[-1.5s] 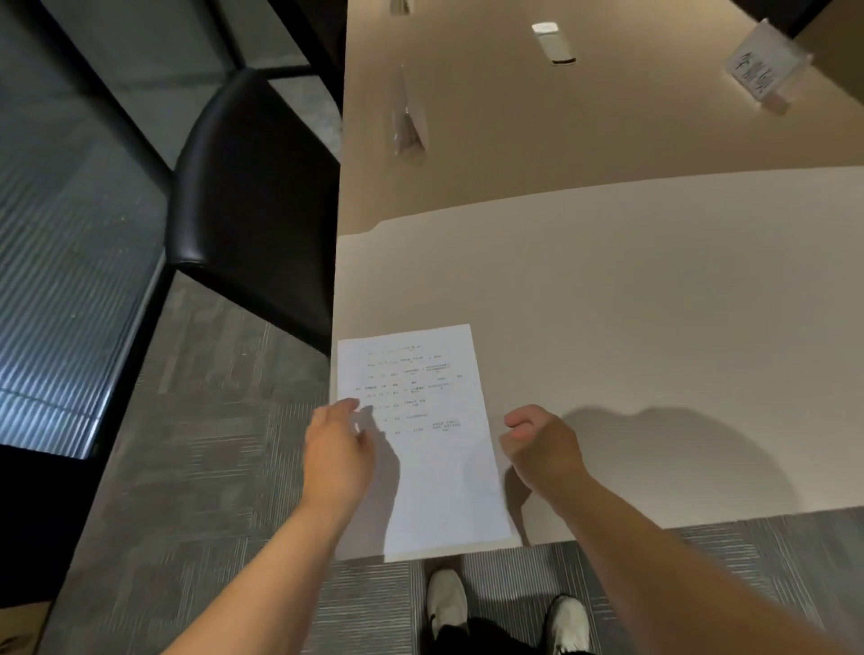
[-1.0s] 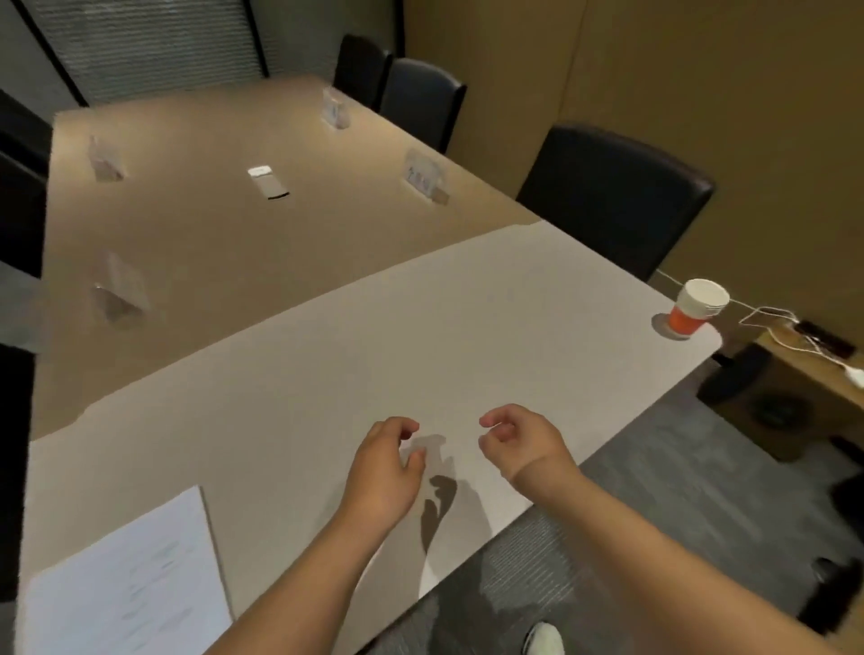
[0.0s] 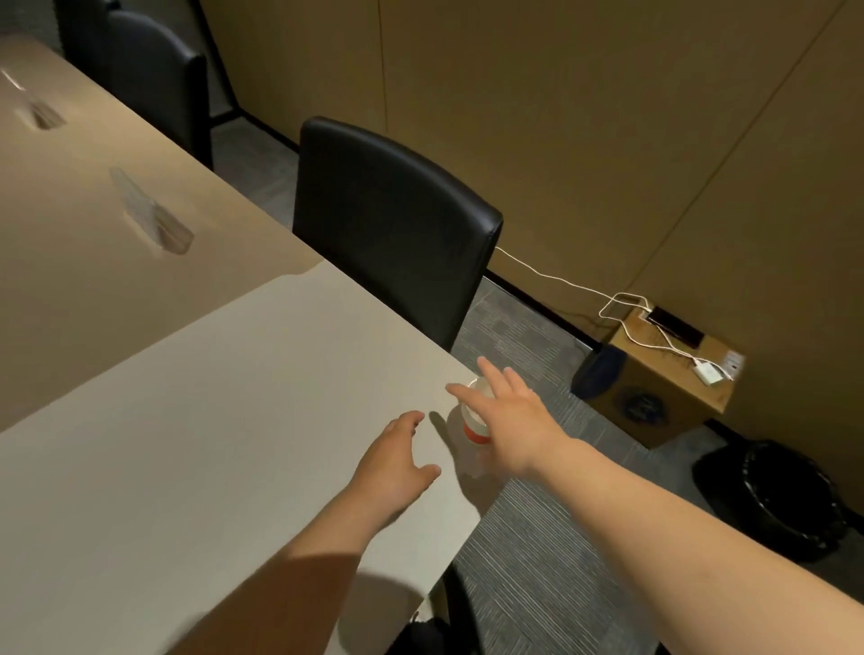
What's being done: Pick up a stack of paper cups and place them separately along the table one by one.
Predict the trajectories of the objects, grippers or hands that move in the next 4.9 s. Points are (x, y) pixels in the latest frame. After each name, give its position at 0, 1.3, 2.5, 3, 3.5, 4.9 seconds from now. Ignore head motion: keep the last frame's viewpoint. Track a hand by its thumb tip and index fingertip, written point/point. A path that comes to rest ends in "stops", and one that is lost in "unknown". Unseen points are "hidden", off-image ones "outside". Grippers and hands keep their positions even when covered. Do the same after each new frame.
stack of red paper cups: (477, 412) (585, 98) outside (165, 90) (141, 78) (57, 12)
red paper cup: hidden hidden (266, 42) (211, 203) (184, 86) hidden
left hand: (438, 466)/(420, 410) (613, 118)/(595, 65) (277, 97)/(227, 95) (235, 227)/(195, 237) (178, 70)/(109, 63) (96, 57)/(52, 46)
right hand: (487, 444)/(451, 382) (633, 80)/(607, 49) outside (177, 79)/(134, 67) (155, 61)/(112, 53) (68, 1)/outside

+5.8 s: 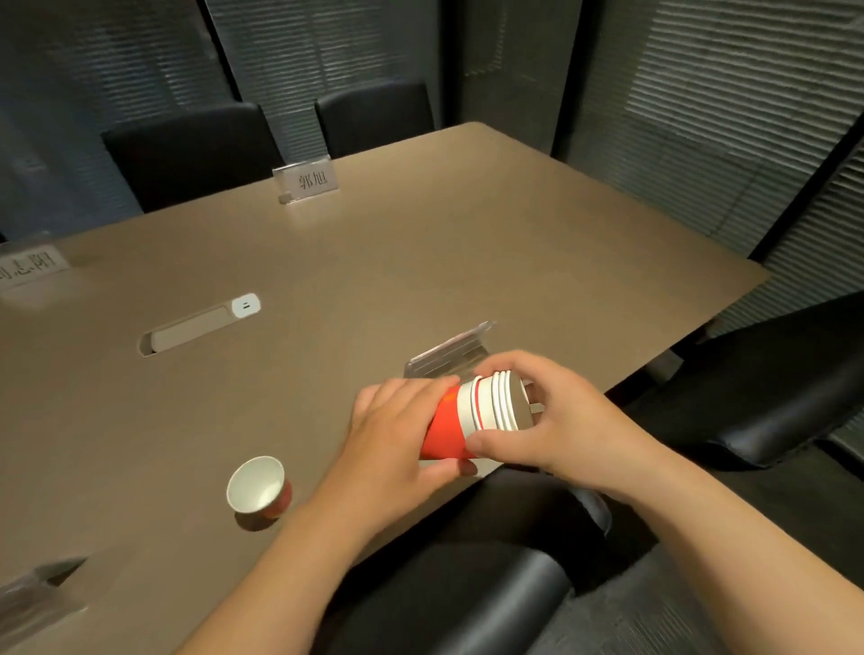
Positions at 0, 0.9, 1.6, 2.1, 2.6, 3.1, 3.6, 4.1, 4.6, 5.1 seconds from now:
stack of red paper cups: (473, 416) (777, 259) outside outside (838, 81) (676, 64) (556, 40) (476, 11) (394, 14) (315, 25)
left hand: (481, 476)/(463, 384) (633, 336)/(606, 306) (852, 264)/(804, 189) outside (856, 94)/(831, 76) (690, 70)/(673, 54) (567, 45)/(548, 41) (485, 16)/(470, 7) (403, 24)/(388, 11) (324, 32)/(305, 24)
right hand: (469, 448)/(474, 377) (777, 272)/(776, 235) outside outside (854, 78)/(837, 68) (682, 62)/(666, 55) (562, 39)/(549, 31) (480, 10)/(470, 3) (399, 9)/(386, 8) (320, 20)/(306, 19)

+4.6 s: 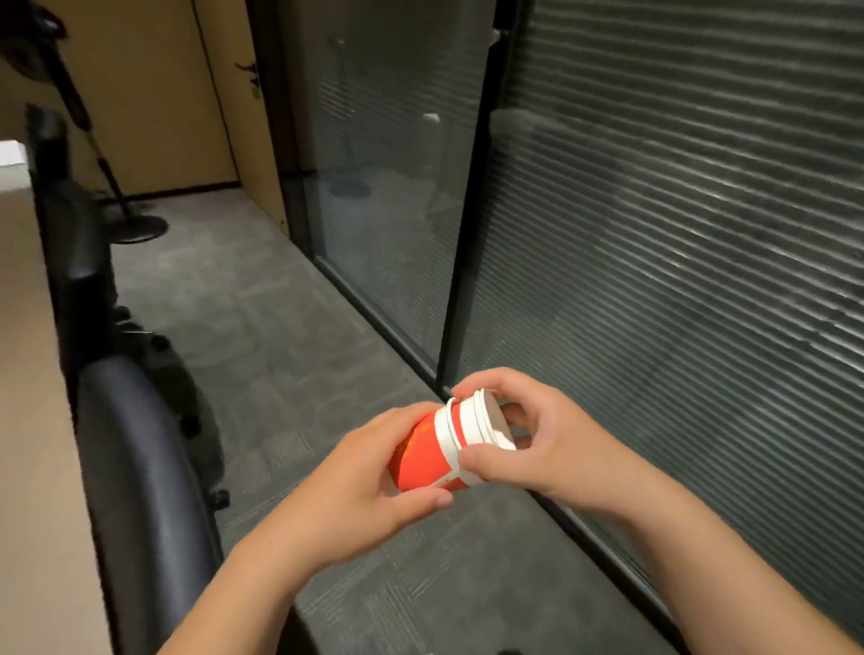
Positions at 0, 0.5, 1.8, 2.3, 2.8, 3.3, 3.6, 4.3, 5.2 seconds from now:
stack of red paper cups: (450, 444) (228, 253) outside outside outside hidden hidden hidden hidden
left hand: (454, 501)/(455, 410) (252, 280)/(225, 236) outside outside (13, 189)/outside outside outside (12, 115)/outside outside
right hand: (464, 461)/(455, 397) (236, 254)/(218, 229) outside outside outside outside outside (3, 87)/outside outside

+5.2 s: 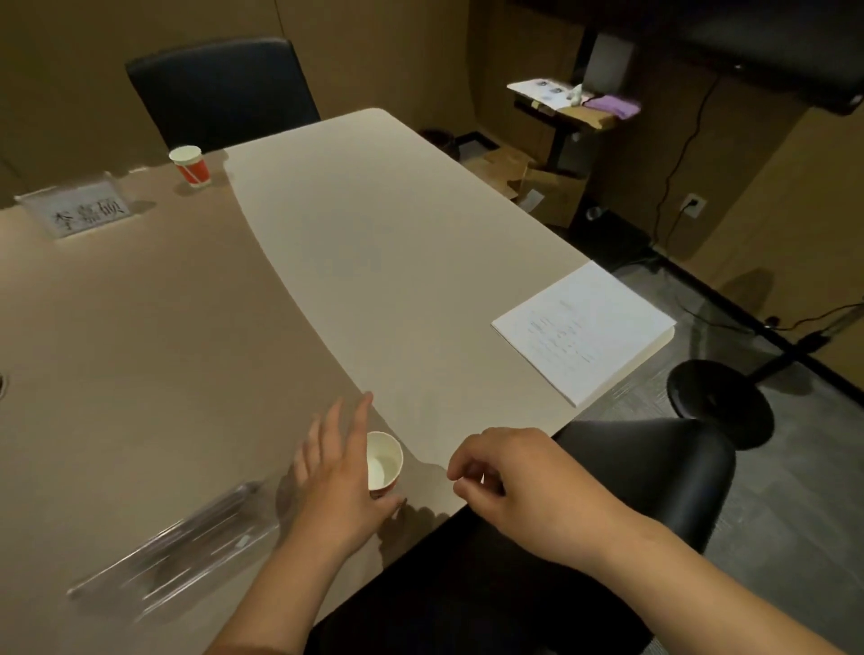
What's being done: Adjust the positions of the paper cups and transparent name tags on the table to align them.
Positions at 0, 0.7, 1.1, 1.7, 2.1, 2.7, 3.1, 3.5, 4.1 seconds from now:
red paper cup: (379, 463) (387, 451) (387, 451) (375, 465) (366, 468) (338, 453) (340, 457) (335, 453) (251, 520)
transparent name tag: (182, 547) (182, 547) (182, 547) (182, 547) (193, 544) (202, 546) (205, 546) (211, 543) (294, 478)
left hand: (409, 488)/(364, 394) (673, 352)/(666, 364) (495, 462)/(500, 468) (255, 570)/(243, 542) (201, 530)/(186, 468) (183, 537)/(211, 502) (181, 542)/(210, 499) (190, 533)/(184, 471) outside
right hand: (454, 476)/(442, 472) (709, 333)/(718, 346) (527, 417)/(522, 422) (386, 490)/(356, 441) (381, 495)/(323, 444) (335, 469)/(333, 433) (364, 477)/(324, 436) (351, 484)/(325, 417) outside

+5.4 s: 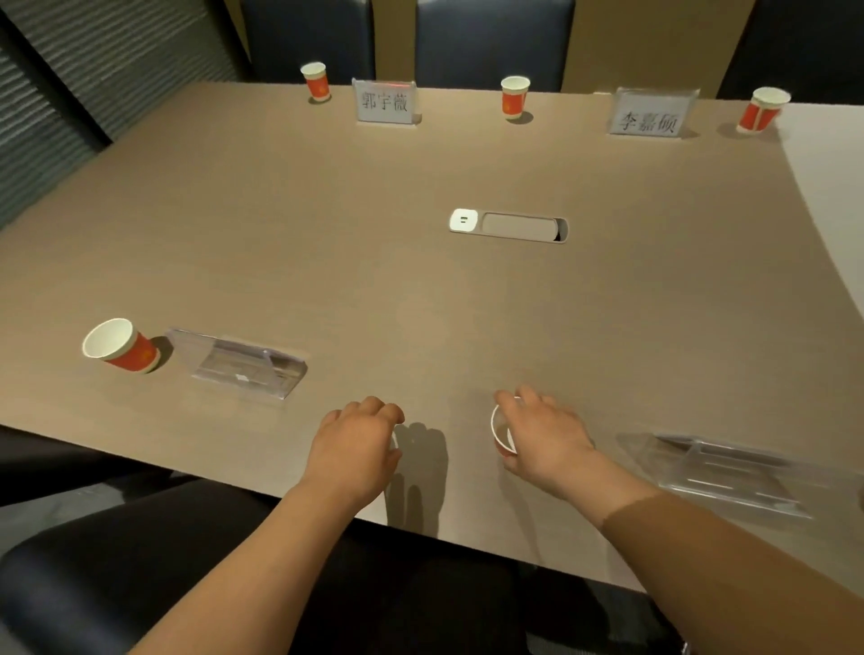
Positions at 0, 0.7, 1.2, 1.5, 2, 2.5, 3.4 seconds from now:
red paper cup: (121, 347) (121, 347) (124, 342) (147, 340) (141, 334) (77, 325) outside
transparent name tag: (240, 363) (240, 363) (246, 363) (253, 368) (251, 369) (221, 360) hidden
left hand: (401, 441)/(402, 407) (158, 406)/(173, 370) (107, 362)/(106, 307) (138, 354)/(127, 311) (135, 357)/(148, 310) (99, 347)/(113, 299) outside
right hand: (505, 456)/(499, 399) (239, 426)/(257, 375) (243, 363)/(239, 341) (248, 361)/(244, 340) (240, 354)/(240, 334) (180, 351)/(200, 314) outside

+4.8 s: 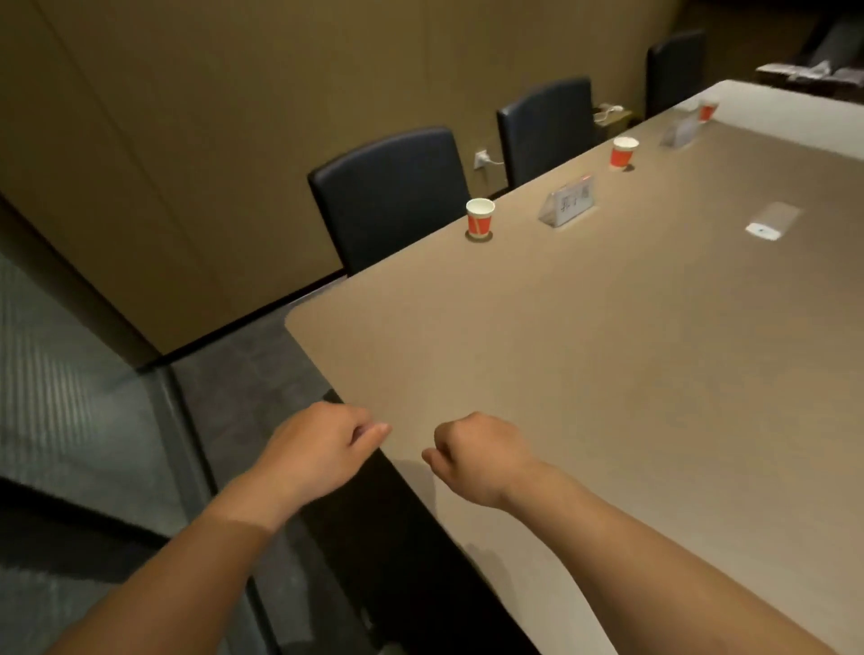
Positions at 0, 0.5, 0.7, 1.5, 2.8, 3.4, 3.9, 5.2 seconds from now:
red paper cup: (479, 217) (479, 217) (479, 217) (479, 217) (479, 217) (510, 225) (512, 219) (515, 184)
transparent name tag: (568, 201) (568, 201) (568, 201) (568, 201) (568, 200) (573, 234) (572, 234) (565, 232)
left hand: (388, 421)/(353, 451) (343, 233)/(324, 241) (340, 187)/(333, 194) (377, 135)/(379, 141) (536, 149)/(553, 153) (564, 189)/(565, 193) (562, 190)/(564, 193) (581, 172)/(591, 179)
right hand: (423, 443)/(447, 456) (362, 265)/(374, 282) (357, 215)/(365, 231) (369, 161)/(370, 169) (479, 185)/(502, 189) (509, 212)/(517, 224) (508, 212)/(518, 225) (560, 181)/(569, 186)

